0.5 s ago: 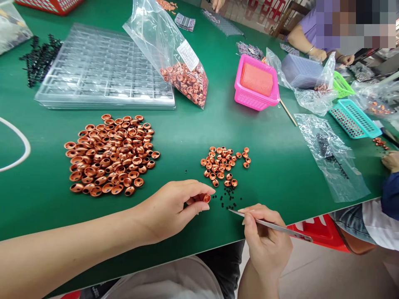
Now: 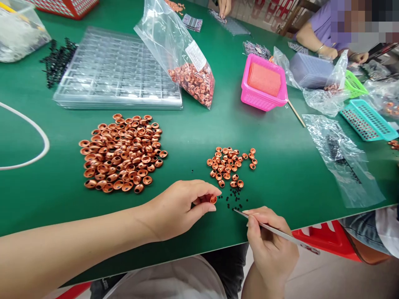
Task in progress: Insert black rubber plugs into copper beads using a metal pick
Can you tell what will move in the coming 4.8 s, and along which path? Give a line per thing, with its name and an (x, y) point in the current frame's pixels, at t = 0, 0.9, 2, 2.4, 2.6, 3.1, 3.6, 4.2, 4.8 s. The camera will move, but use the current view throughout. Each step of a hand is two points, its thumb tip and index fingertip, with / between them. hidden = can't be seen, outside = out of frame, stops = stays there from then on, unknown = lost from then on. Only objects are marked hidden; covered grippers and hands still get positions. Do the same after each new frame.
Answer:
metal tweezers-style pick: (275, 231) (262, 238) (258, 246) (257, 247) (259, 246) (259, 244) (259, 238) (258, 244) (262, 240)
small black rubber plug: (233, 209) (217, 208) hidden hidden hidden hidden hidden hidden hidden
left hand: (213, 204)/(222, 200) (216, 210)/(217, 208) stops
right hand: (250, 219)/(254, 219) (236, 223)/(241, 222) (230, 225)/(234, 223) (230, 226)/(234, 225) (232, 227)/(235, 224) (231, 225)/(235, 222) (232, 222)/(234, 219) (229, 224)/(230, 222) (234, 222)/(238, 221)

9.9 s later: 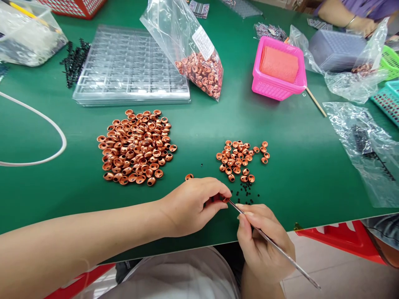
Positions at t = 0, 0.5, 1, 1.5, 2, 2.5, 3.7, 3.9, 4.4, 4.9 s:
metal tweezers-style pick: (272, 243) (274, 244) (272, 244) (270, 245) (267, 250) (268, 248) (270, 245) stops

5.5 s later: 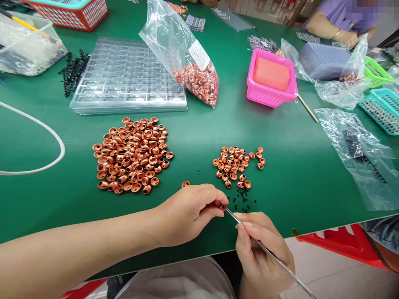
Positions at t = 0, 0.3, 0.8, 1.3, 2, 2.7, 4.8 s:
metal tweezers-style pick: (269, 252) (269, 252) (268, 251) (265, 251) (263, 255) (268, 256) (282, 251)
right hand: (239, 229)/(244, 228) (239, 228)/(244, 227) (240, 229)/(244, 227) (238, 228)/(242, 227) (236, 230)/(240, 228) (239, 230)/(243, 229) (274, 245)/(268, 236)

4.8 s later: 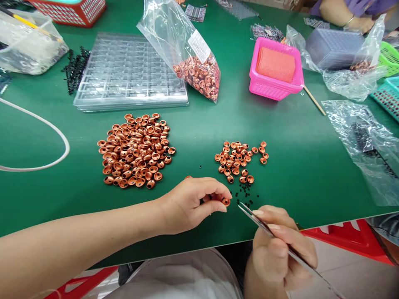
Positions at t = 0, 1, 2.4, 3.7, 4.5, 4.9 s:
metal tweezers-style pick: (284, 244) (246, 261) (283, 245) (274, 244) stops
copper bead: (226, 202) (225, 221) (228, 209) hidden hidden hidden
left hand: (225, 205)/(229, 206) (224, 223)/(232, 229) (229, 218)/(229, 213) (174, 172)/(175, 173) (219, 179)/(215, 150) (246, 158)/(242, 140)
right hand: (275, 238)/(269, 229) (242, 241)/(224, 229) (262, 213)/(268, 212) (257, 211)/(259, 210) stops

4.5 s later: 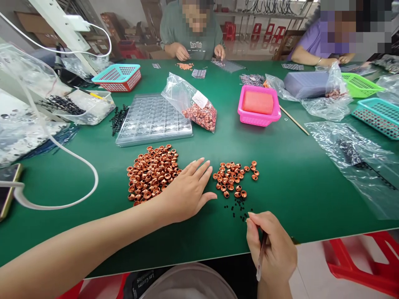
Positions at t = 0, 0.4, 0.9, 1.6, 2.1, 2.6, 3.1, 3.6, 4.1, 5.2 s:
metal tweezers-style pick: (262, 249) (263, 252) (265, 255) (301, 245) (283, 230) (276, 220) (285, 227) (289, 234) (286, 233) (286, 236)
left hand: (217, 194)/(213, 170) (237, 174)/(235, 160) (215, 182)/(216, 175) (216, 219)/(222, 219) (218, 220)/(227, 221) (217, 217)/(223, 221) (216, 215)/(223, 217) stops
right hand: (250, 221)/(248, 217) (250, 223)/(249, 219) (251, 224)/(251, 219) (282, 223)/(280, 217) (314, 227)/(274, 214) (262, 214)/(267, 211) (267, 224)/(269, 217) (265, 226)/(269, 223) (263, 225)/(265, 223) (261, 225)/(264, 224)

